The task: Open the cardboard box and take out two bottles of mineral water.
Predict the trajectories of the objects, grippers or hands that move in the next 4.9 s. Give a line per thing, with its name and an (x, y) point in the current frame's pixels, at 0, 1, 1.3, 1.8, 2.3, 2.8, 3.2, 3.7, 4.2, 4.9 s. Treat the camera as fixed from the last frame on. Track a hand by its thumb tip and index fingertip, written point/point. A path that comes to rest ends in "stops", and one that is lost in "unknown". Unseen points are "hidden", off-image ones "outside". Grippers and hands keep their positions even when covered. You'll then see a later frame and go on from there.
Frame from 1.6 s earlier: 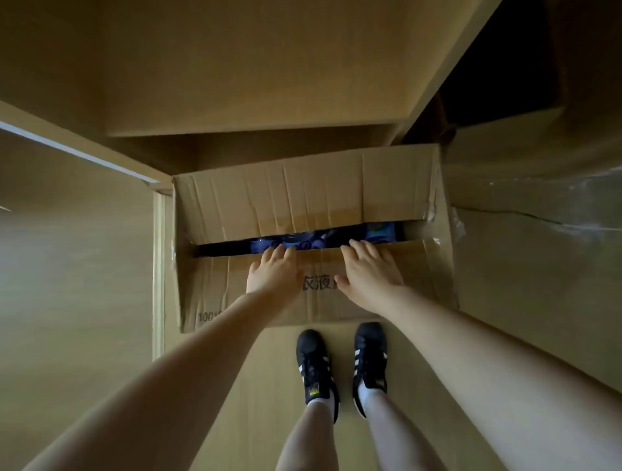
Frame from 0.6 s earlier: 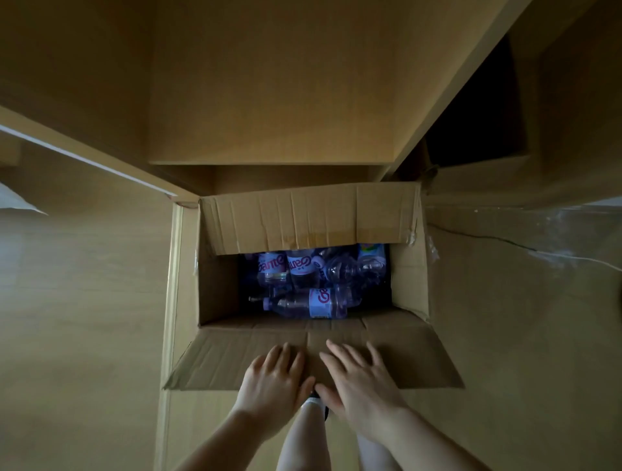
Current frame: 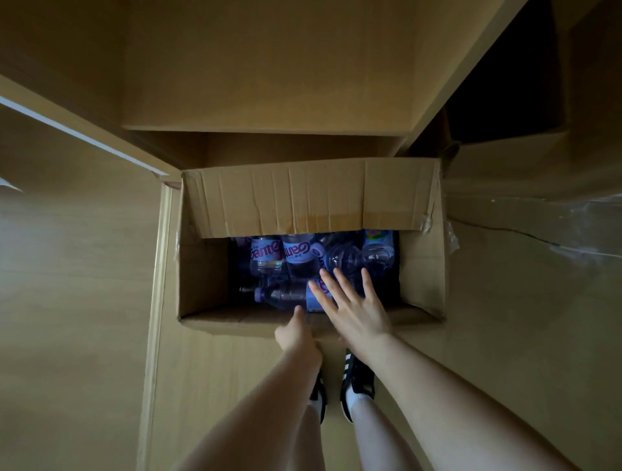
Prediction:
clear water bottle with blue cap: (296, 295) (296, 295) (296, 295) (296, 295) (296, 295) (302, 290) (300, 283) (289, 253) (276, 246) (263, 259)
clear water bottle with blue cap: (342, 256) (342, 256) (342, 256) (342, 256) (342, 256) (342, 256) (342, 256) (342, 256) (340, 210) (331, 225)
left hand: (300, 305)/(301, 318) (280, 215)/(287, 233) (265, 216)/(273, 215) (286, 176)/(276, 111) (290, 249)/(297, 245) (282, 285)/(281, 291) (310, 255)/(326, 274) (310, 257)/(297, 253) (295, 247)/(276, 242) (282, 261)/(264, 254)
right hand: (337, 317)/(314, 272) (352, 206)/(353, 223) (364, 217)/(355, 219) (331, 183)/(333, 115) (327, 282)/(331, 268) (312, 309)/(316, 275) (292, 306)/(317, 274) (282, 278)/(291, 260) (335, 247)/(319, 219) (338, 243)/(347, 219)

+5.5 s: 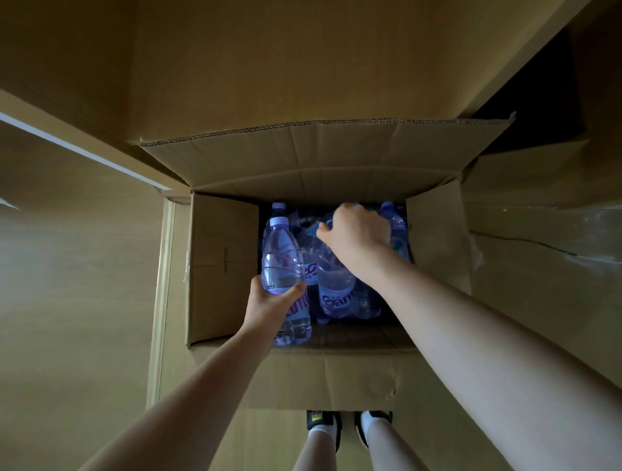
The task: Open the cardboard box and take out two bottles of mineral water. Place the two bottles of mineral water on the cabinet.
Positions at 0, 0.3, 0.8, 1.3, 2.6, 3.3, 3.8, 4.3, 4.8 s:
clear water bottle with blue cap: (286, 283) (282, 281) (294, 287) (269, 290) hidden hidden hidden hidden hidden
left hand: (304, 281)/(281, 275) (299, 280)/(277, 274) (312, 287)/(289, 281) (296, 287)/(266, 281) unknown
right hand: (322, 218)/(342, 226) (318, 234)/(338, 241) (314, 301)/(352, 289) (325, 286)/(347, 275) unknown

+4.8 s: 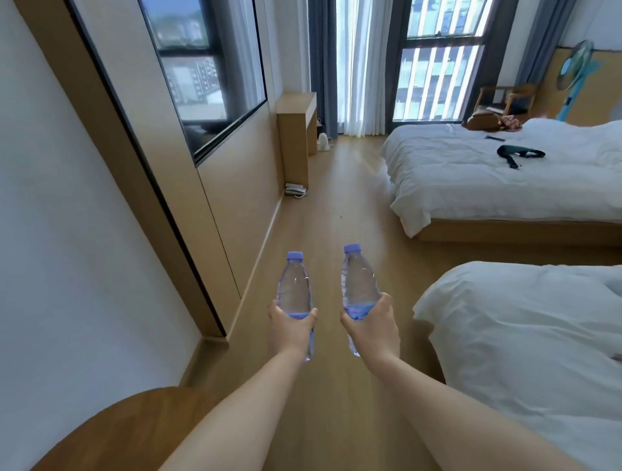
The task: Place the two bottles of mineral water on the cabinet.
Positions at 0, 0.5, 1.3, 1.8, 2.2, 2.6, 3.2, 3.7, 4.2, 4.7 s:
clear water bottle with blue cap: (294, 305) (290, 193) (320, 134) (321, 113) (329, 103) (325, 92) (316, 83) (308, 83) (294, 89) (290, 88)
clear water bottle with blue cap: (359, 299) (332, 184) (345, 128) (341, 108) (345, 99) (341, 89) (327, 80) (317, 78) (300, 85) (292, 85)
left hand: (316, 306)/(284, 301) (302, 200)/(283, 203) (327, 142)/(313, 143) (327, 121)/(317, 122) (333, 110)/(326, 111) (328, 99)/(321, 100) (318, 89)/(312, 90) (307, 91)/(302, 92) (293, 98)/(288, 100) (289, 99)/(284, 99)
right hand: (342, 309)/(371, 298) (324, 201)/(343, 198) (339, 141)/(350, 142) (338, 121)/(347, 121) (341, 109)/(349, 110) (337, 99)/(343, 99) (324, 90)/(328, 89) (314, 89)/(316, 88) (298, 97)/(297, 96) (292, 98)/(288, 97)

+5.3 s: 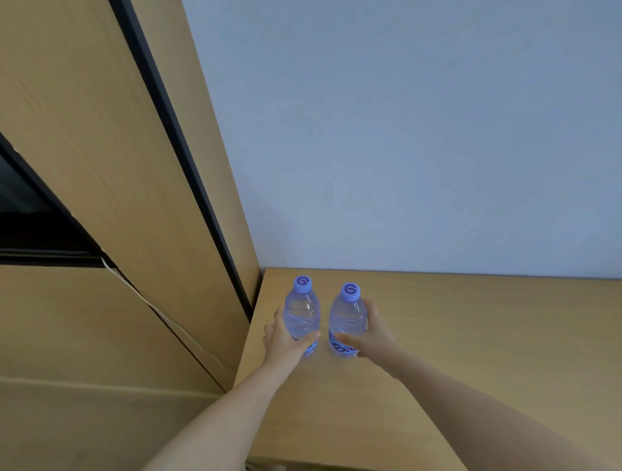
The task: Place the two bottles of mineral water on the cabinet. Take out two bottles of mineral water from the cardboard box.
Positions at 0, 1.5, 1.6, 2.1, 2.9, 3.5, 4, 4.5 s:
clear water bottle with blue cap: (302, 316) (281, 245) (281, 245) (281, 247) (279, 264) hidden hidden hidden
clear water bottle with blue cap: (348, 320) (308, 245) (308, 246) (311, 251) (310, 266) hidden hidden hidden
left hand: (320, 331)/(290, 303) (298, 268)/(288, 252) (297, 268)/(288, 252) (282, 274)/(280, 264) (128, 440)/(135, 447) outside outside outside
right hand: (337, 334)/(351, 302) (301, 267)/(315, 264) (302, 266)/(317, 264) (309, 272)/(327, 268) (188, 394)/(201, 381) outside outside outside

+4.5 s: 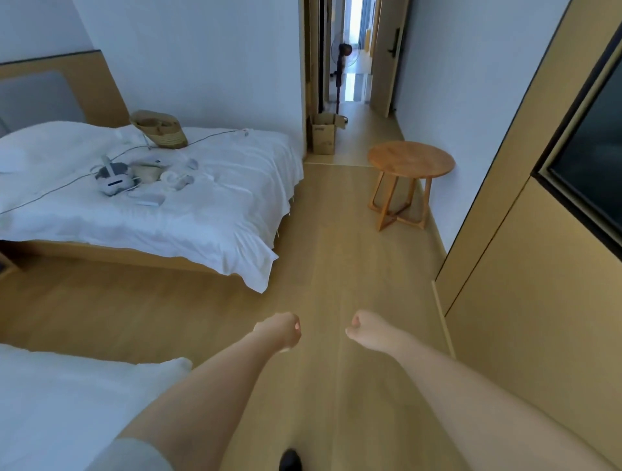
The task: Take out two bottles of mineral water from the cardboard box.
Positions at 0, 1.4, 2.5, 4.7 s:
left hand: (291, 327)/(296, 330) (331, 140)/(331, 146) (332, 99)/(332, 103) (328, 78)/(329, 76)
right hand: (349, 328)/(355, 327) (358, 141)/(360, 146) (351, 98)/(353, 102) (340, 81)/(342, 81)

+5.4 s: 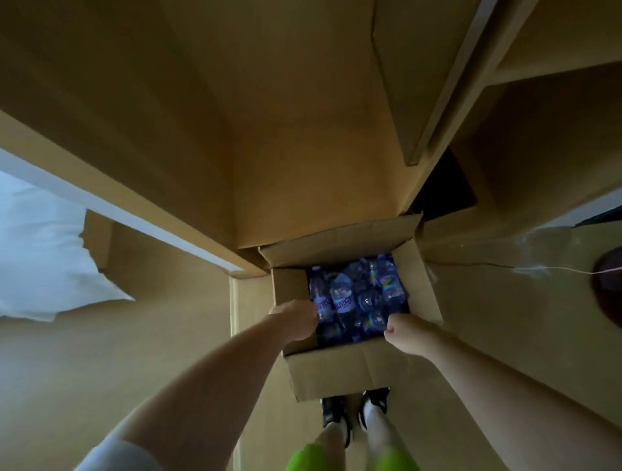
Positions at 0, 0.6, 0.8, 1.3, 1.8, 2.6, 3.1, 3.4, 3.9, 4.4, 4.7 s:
clear water bottle with blue cap: (344, 301) (344, 301) (343, 302) (352, 290) (339, 288) (332, 290) (333, 294) (329, 301) (278, 328) outside outside
clear water bottle with blue cap: (369, 301) (369, 301) (369, 301) (369, 301) (369, 301) (369, 301) (359, 302) (364, 306) (326, 302) (136, 394) outside
left hand: (312, 314)/(312, 317) (337, 326)/(342, 328) (333, 325)/(336, 324) (344, 314)/(348, 320) (342, 294)/(341, 295) (337, 293)/(326, 296) (337, 298)/(325, 300) (332, 303)/(320, 305) (287, 317)/(275, 319) (102, 443)/(80, 445) outside
right hand: (387, 329)/(399, 334) (342, 292)/(353, 280) (332, 303)/(341, 283) (356, 287)/(372, 284) (340, 311)/(342, 307) (350, 293)/(354, 288) (362, 311)/(363, 300) (356, 312)/(367, 307) (319, 317)/(331, 293) (165, 393)/(183, 341) outside

